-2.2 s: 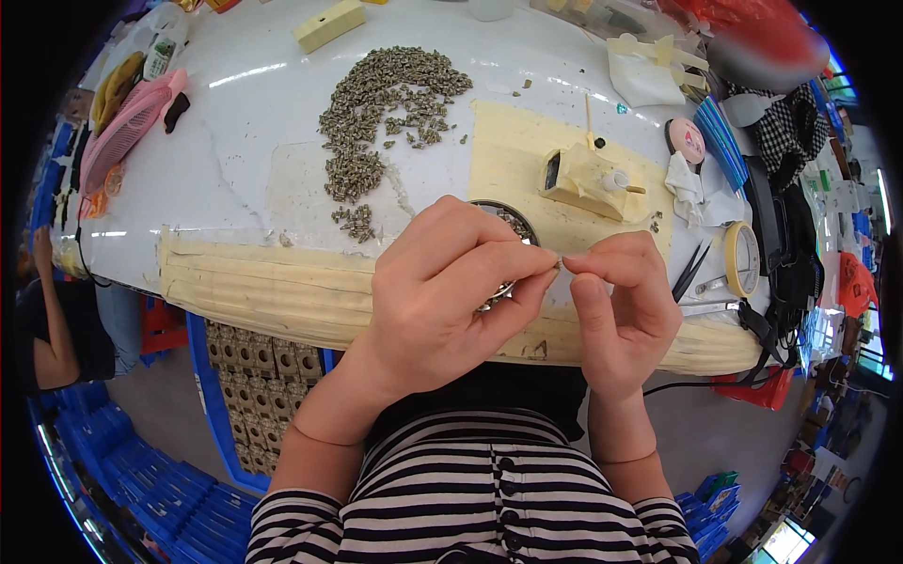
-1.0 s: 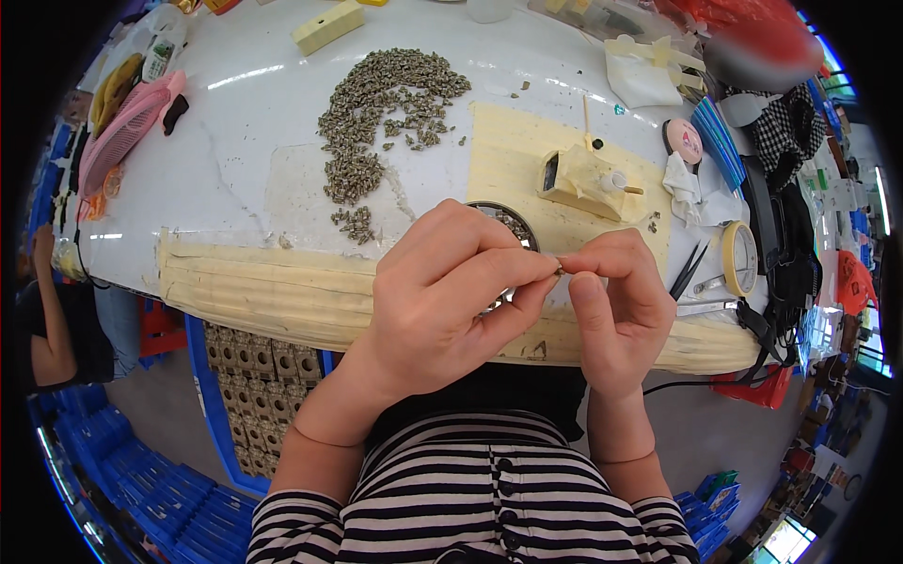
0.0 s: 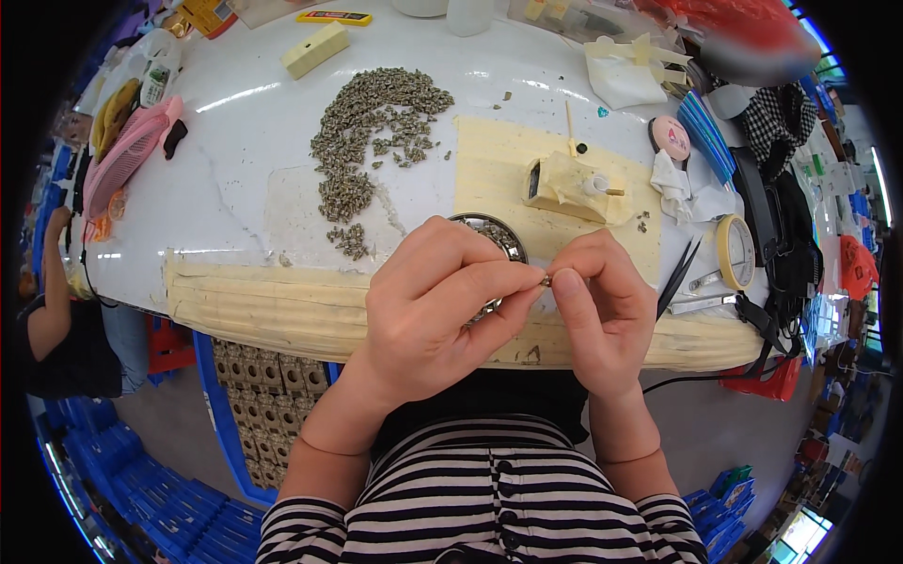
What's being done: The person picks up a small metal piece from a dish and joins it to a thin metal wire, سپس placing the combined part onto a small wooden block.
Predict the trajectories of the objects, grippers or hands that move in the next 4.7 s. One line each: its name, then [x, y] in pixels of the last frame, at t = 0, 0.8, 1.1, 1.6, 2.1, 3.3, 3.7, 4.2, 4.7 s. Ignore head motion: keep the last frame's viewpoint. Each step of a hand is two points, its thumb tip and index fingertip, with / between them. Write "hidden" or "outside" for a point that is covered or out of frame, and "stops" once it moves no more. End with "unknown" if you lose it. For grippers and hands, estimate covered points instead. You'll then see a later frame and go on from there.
small metal piece: [546, 281] [529, 267] [530, 268] [532, 273] [533, 274] stops
thin wire needle with wooden handle: [611, 192] [613, 189] [649, 220] [590, 265] [587, 266] [586, 267] [589, 266] [630, 182] [615, 184]
left hand: [520, 290]/[530, 270] [504, 274]/[514, 260] [510, 277]/[515, 260] [513, 282]/[518, 262] stops
right hand: [547, 278]/[549, 280] [613, 201]/[626, 187] [642, 223]/[654, 213] [601, 262]/[605, 251] [591, 264]/[602, 253] [588, 262]/[604, 255] [599, 258]/[606, 254] [637, 182]/[652, 183] [536, 276]/[527, 274]

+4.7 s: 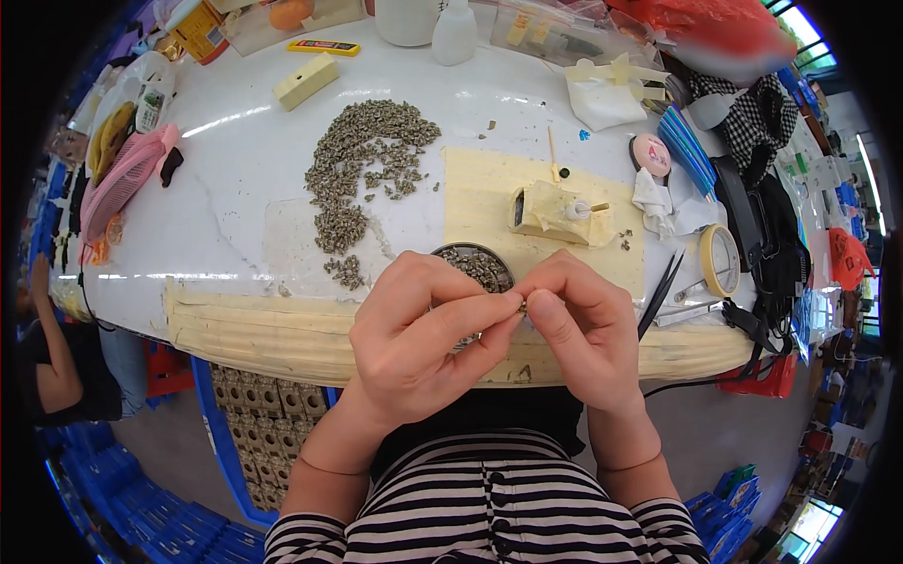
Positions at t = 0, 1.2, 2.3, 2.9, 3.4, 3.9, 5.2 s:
right hand: [523, 301]/[515, 299] [528, 317]/[527, 297] [512, 324]/[518, 291] [517, 327]/[522, 299] [514, 320]/[519, 286] [520, 316]/[529, 292] [522, 317]/[529, 298]

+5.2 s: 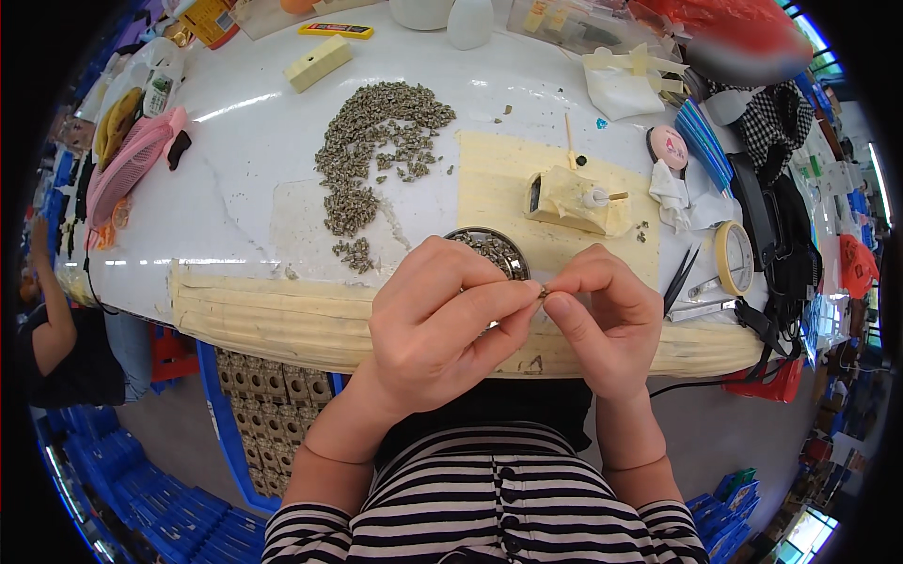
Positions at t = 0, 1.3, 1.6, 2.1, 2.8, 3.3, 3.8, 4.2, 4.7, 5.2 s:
left hand: [515, 299]/[527, 287] [510, 296]/[515, 282] [507, 293]/[511, 277] [517, 303]/[531, 292] [514, 303]/[525, 284] [513, 296]/[521, 281] [510, 295]/[524, 286] [510, 292]/[515, 278] [509, 292]/[515, 277] [517, 305]/[531, 287]

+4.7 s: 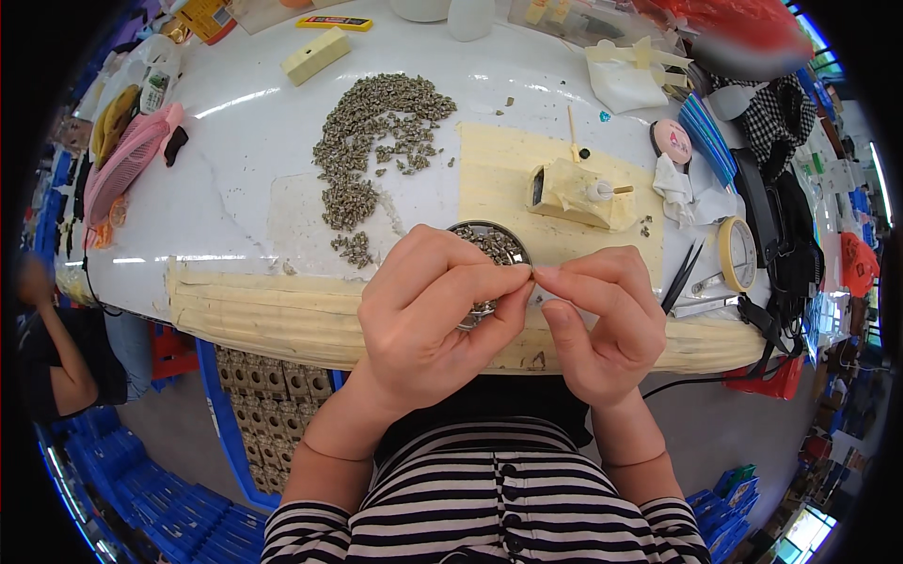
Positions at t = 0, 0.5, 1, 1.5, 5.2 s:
small metal piece: [532, 276] [548, 291] [552, 290] [535, 277] [565, 293]
left hand: [511, 286]/[517, 271] [519, 300]/[534, 281] [523, 299]/[541, 279] [508, 280]/[526, 265] unknown
right hand: [534, 303]/[542, 274] [545, 295]/[541, 288] [548, 293]/[555, 289] [533, 303]/[543, 270] [562, 297]/[575, 297]

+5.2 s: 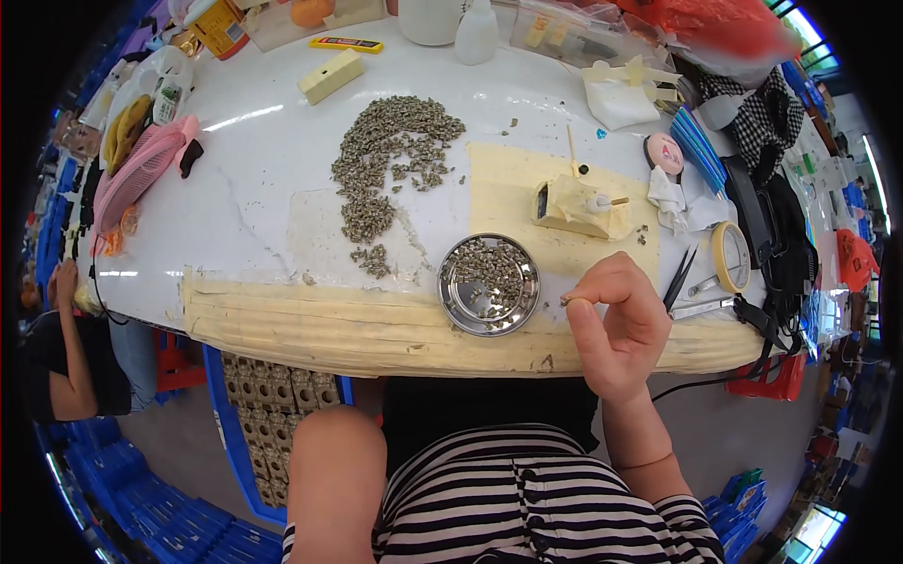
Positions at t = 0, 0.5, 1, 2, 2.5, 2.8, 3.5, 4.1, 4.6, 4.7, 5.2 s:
small metal piece: [564, 300] [539, 309] [529, 311] [538, 303] [532, 312] [522, 304] [516, 299] [515, 298] [511, 294] [512, 295] [518, 300]
right hand: [561, 304]/[574, 303] [542, 311]/[552, 308] [534, 314]/[543, 311] [539, 309]/[547, 306] [538, 312]/[546, 309] [537, 323]/[532, 301] [527, 318]/[525, 293] [519, 313]/[517, 289] [522, 314]/[520, 289] [520, 312]/[517, 288] [516, 314]/[522, 294]

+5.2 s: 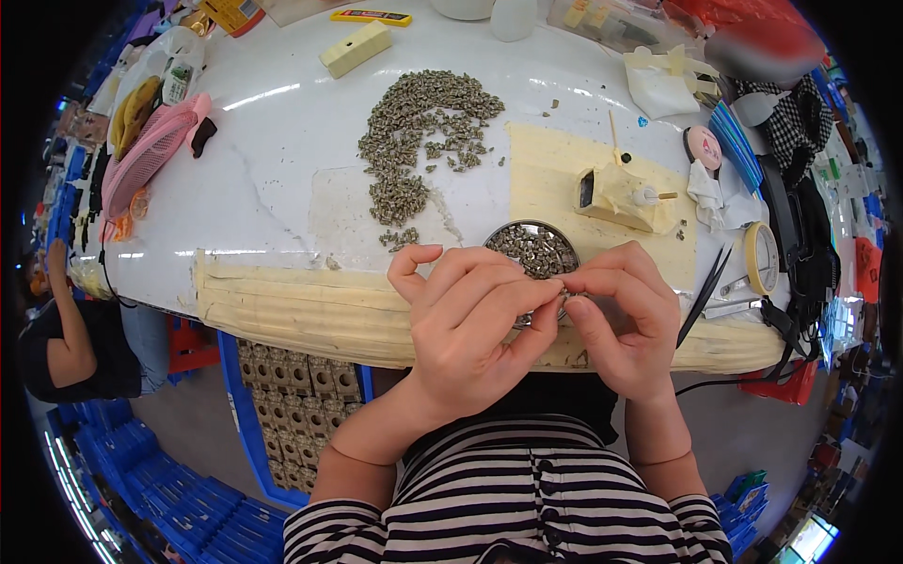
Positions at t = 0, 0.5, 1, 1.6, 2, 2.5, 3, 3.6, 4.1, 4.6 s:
small metal piece: [564, 290] [561, 286] [559, 288] [556, 286] [557, 286] [544, 285] [527, 295] [530, 294] hidden hidden
left hand: [539, 300]/[547, 290] [538, 298]/[544, 288] [537, 300]/[541, 290] [534, 297]/[538, 290] [534, 298]/[539, 292] [521, 295]/[526, 288] [503, 308]/[510, 298] [508, 308]/[512, 298] [466, 272]/[468, 256] [417, 259]/[408, 244]
right hand: [560, 305]/[568, 284] [564, 303]/[576, 286] [558, 299]/[565, 278] [565, 304]/[571, 285] [561, 299]/[564, 283] [572, 293]/[577, 276] [552, 323]/[543, 285] [557, 319]/[549, 283] [559, 311]/[555, 280] [565, 304]/[560, 279]

